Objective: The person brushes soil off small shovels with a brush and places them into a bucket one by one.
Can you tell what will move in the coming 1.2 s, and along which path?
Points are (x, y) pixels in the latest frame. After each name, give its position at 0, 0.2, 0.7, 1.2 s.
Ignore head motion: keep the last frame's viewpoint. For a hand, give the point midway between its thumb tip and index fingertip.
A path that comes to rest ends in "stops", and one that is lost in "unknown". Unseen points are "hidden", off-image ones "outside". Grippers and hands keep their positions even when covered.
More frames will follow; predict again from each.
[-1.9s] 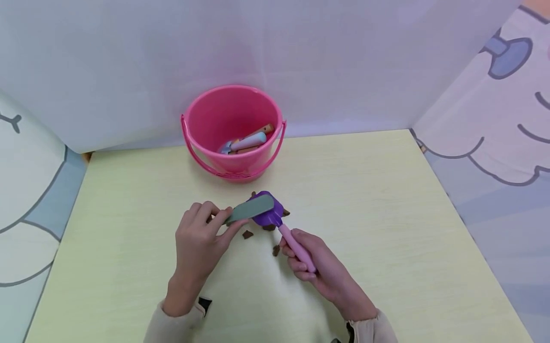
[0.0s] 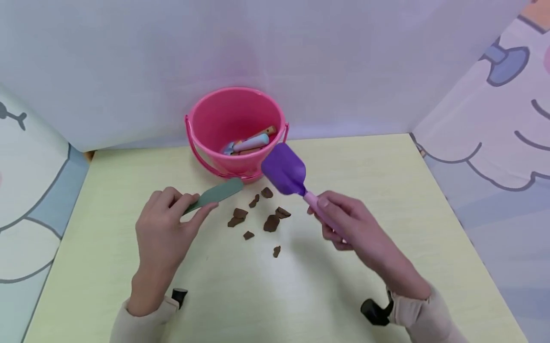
green brush: (212, 195) (202, 184) (189, 150) (201, 130)
purple shovel with pink handle: (305, 193) (304, 169) (288, 137) (262, 124)
left hand: (204, 203) (193, 192) (178, 157) (190, 133)
right hand: (315, 212) (314, 184) (299, 146) (272, 130)

